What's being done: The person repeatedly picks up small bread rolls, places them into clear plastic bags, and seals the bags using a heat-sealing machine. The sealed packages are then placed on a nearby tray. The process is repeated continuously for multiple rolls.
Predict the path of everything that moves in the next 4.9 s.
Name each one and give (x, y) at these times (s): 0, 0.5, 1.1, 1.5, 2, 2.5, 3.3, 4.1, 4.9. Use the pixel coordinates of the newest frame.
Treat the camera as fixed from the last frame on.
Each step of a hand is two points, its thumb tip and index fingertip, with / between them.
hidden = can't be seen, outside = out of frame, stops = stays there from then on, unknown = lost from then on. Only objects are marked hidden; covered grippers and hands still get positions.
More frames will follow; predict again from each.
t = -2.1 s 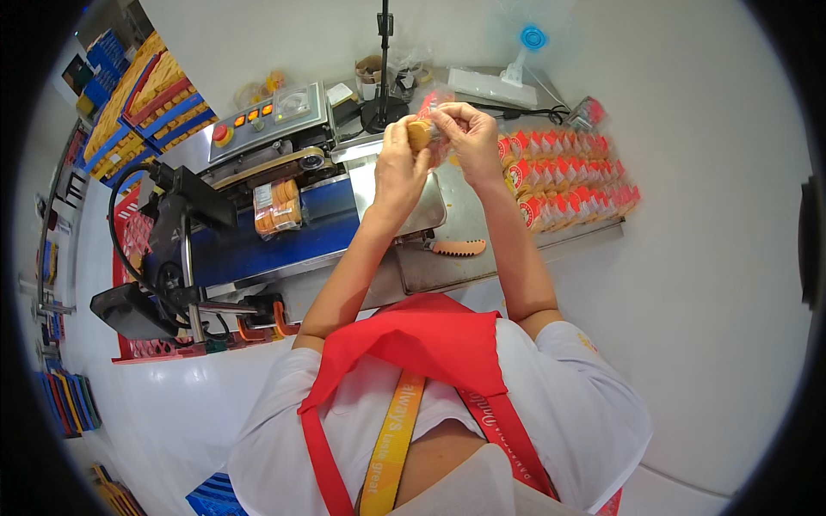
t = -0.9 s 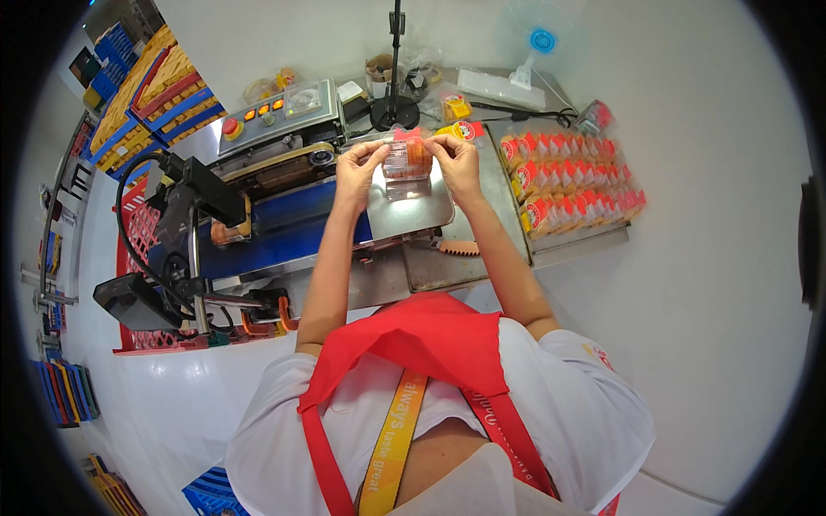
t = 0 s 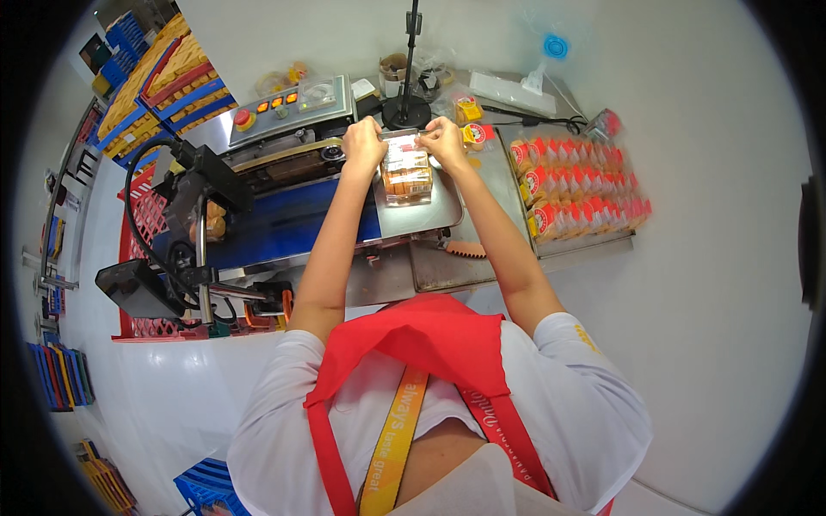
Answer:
clear bag of bread rolls with red and yellow label: (405, 170) (401, 175) (357, 180) (337, 182) (317, 186) (317, 186) (317, 186) (317, 186) hidden
clear bag of bread rolls with red and yellow label: hidden hidden hidden hidden (505, 152) (453, 129) (408, 130) (411, 167) (412, 166)
left hand: (379, 142)/(374, 133) (369, 146)/(376, 141) (334, 190)/(324, 170) (312, 194)/(301, 179) (439, 193)/(436, 154) (452, 153)/(440, 117) (398, 134)/(399, 123) (390, 154)/(387, 147) (386, 148)/(390, 142)
right hand: (415, 141)/(425, 130) (388, 151)/(386, 145) (402, 127)/(400, 125) (432, 195)/(437, 169) (492, 165)/(514, 142) (487, 126)/(495, 110) (436, 106)/(464, 65) (431, 153)/(431, 152) (432, 146)/(433, 145)

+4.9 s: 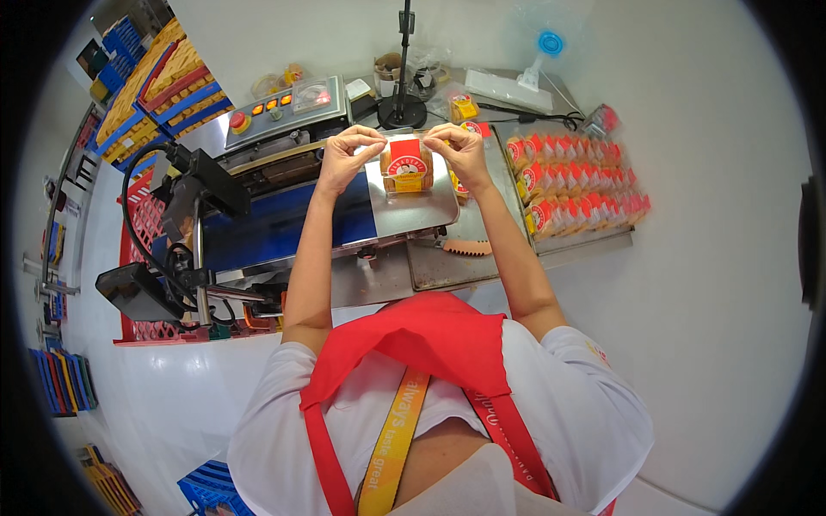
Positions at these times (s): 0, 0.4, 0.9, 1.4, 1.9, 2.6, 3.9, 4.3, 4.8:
clear bag of bread rolls with red and yellow label: (407, 165) (406, 169) (403, 170) (402, 170) (391, 165) (381, 173) (217, 238) (227, 225) (227, 225)
clear bag of bread rolls with red and yellow label: (460, 188) (460, 188) hidden hidden hidden hidden (471, 174) (417, 139) (406, 155)
left hand: (380, 147)/(384, 142) (385, 145)/(386, 139) (383, 145)/(381, 136) (380, 158)/(370, 144) (368, 144)/(365, 140) (370, 144)/(371, 140) (351, 183)/(340, 161) (462, 153)/(442, 122) (391, 135)/(420, 135)
right hand: (427, 145)/(427, 144) (424, 142)/(424, 140) (423, 142)/(421, 143) (425, 153)/(430, 145) (402, 138)/(407, 135) (384, 150)/(395, 146) (482, 152)/(491, 152) (441, 84)/(448, 91) (423, 101)/(477, 48)

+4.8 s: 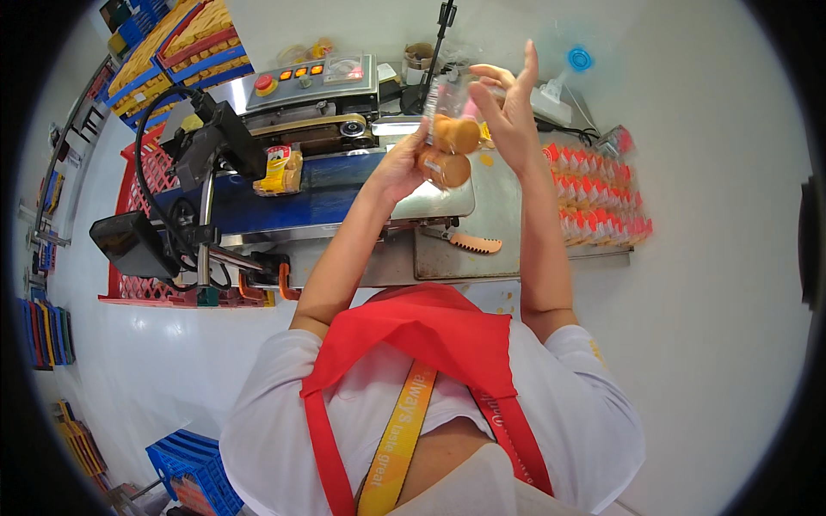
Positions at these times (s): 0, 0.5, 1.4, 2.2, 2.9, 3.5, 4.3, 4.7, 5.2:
clear bag of bread rolls with red and yellow label: (449, 135) (433, 132) (432, 143) (428, 147) (429, 154) (422, 150) (376, 157) (357, 159) (218, 184)
left hand: (423, 119)/(449, 124) (426, 144)/(405, 121) (407, 124)/(407, 121) (405, 126)/(405, 123) (406, 134)/(391, 132) (399, 125)/(398, 120) (359, 167)/(352, 146) (338, 165)/(331, 142) (506, 238)/(518, 208)
right hand: (466, 90)/(521, 51) (446, 151)/(462, 134) (450, 129)/(448, 132) (450, 129)/(447, 129) (454, 139)/(460, 138) (432, 127)/(435, 125) (369, 134)/(375, 128) (551, 228)/(563, 221) (550, 205)/(560, 205)

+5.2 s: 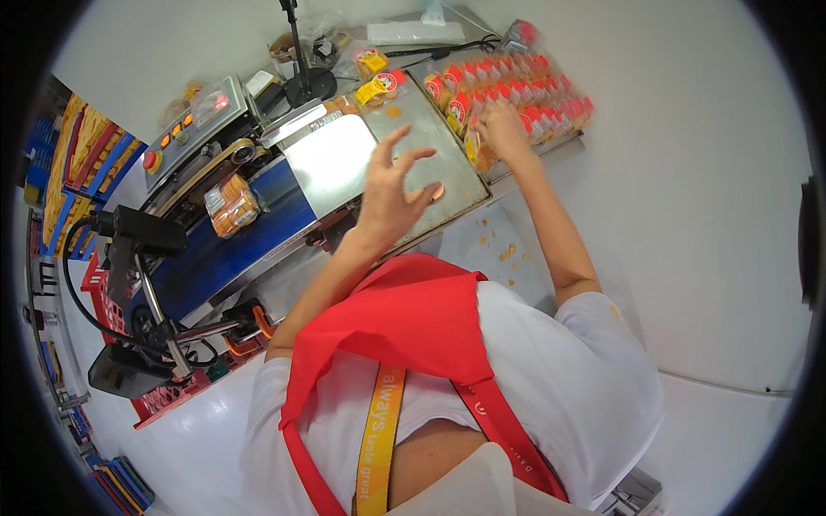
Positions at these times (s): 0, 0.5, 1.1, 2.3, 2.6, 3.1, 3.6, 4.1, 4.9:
clear bag of bread rolls with red and yellow label: (480, 146) (396, 111) (322, 121) (315, 146) (315, 150) (323, 159) (310, 148) (312, 154) (259, 183)
left hand: (435, 184)/(431, 149) (362, 103)/(383, 100) (309, 139)/(285, 118) (292, 133)/(291, 130) (296, 137)/(293, 133) (298, 153)/(285, 143) (279, 126)/(279, 123) (280, 141)/(282, 127) (251, 212)/(234, 191)
right hand: (473, 127)/(484, 122) (414, 62)/(426, 3) (334, 137)/(344, 102) (340, 115)/(332, 117) (336, 124)/(333, 120) (344, 128)/(347, 122) (313, 112)/(315, 108) (288, 141)/(289, 130) (500, 140)/(504, 139)

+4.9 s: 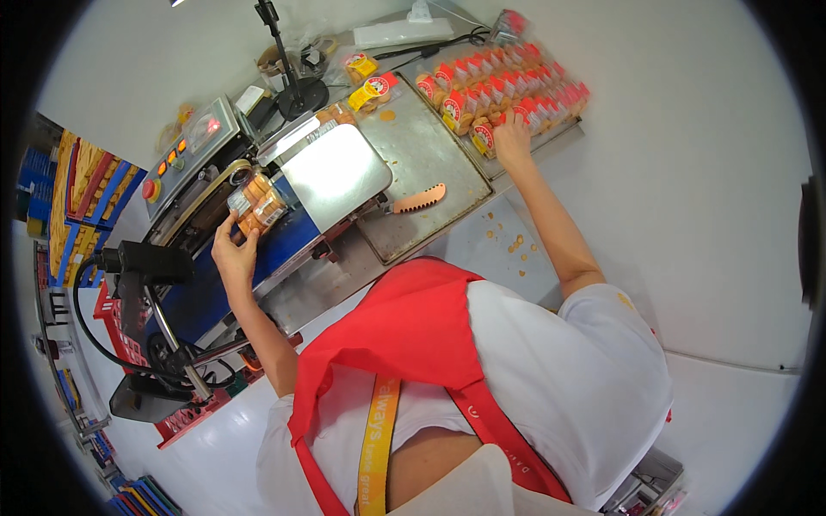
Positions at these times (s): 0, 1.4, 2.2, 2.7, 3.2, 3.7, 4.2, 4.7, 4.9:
clear bag of bread rolls with red and yellow label: (258, 203) (174, 308) (174, 308) (174, 308) hidden hidden hidden hidden hidden
clear bag of bread rolls with red and yellow label: (487, 135) (359, 113) (396, 55) (412, 57) (354, 65) (302, 102) (372, 53) (339, 81) (302, 98)
left hand: (254, 232)/(235, 212) (374, 122)/(347, 88) (421, 87)/(368, 29) (414, 54)/(392, 45) (355, 87)/(319, 63) (315, 104)/(296, 79) (393, 58)/(365, 36) (324, 77)/(293, 56) (300, 90)/(273, 74)
right hand: (496, 134)/(500, 133) (352, 67)/(358, 79) (419, 75)/(398, 71) (438, 62)/(431, 62) (369, 48)/(363, 47) (344, 81)/(331, 76) (411, 58)/(403, 61) (330, 56)/(333, 55) (309, 76)/(323, 28)

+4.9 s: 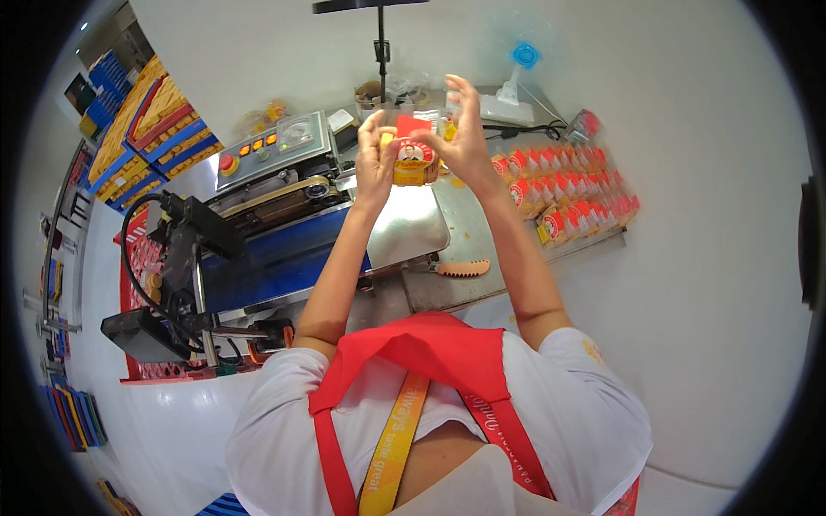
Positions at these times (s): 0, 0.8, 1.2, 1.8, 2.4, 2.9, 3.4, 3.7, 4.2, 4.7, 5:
clear bag of bread rolls with red and yellow label: (410, 151) (386, 190) (384, 186) (388, 190) (389, 189) (392, 194) (396, 200) (395, 201) (396, 204) (403, 206) (404, 209)
left hand: (402, 138)/(381, 113) (375, 181)/(358, 161) (393, 202)/(367, 150) (395, 205)/(377, 148) (399, 202)/(367, 156) (374, 182)/(369, 174) (374, 184)/(377, 178) (373, 183)/(375, 177) (379, 184)/(380, 178) (382, 187)/(383, 183) (382, 190)/(376, 170)
right hand: (415, 130)/(440, 92) (402, 171)/(407, 172) (409, 175)/(400, 161) (420, 169)/(426, 166) (420, 182)/(426, 179) (410, 175)/(413, 177) (416, 175)/(413, 176) (420, 176)/(415, 175) (419, 183)/(414, 179) (422, 179)/(424, 176) (423, 185)/(426, 181)

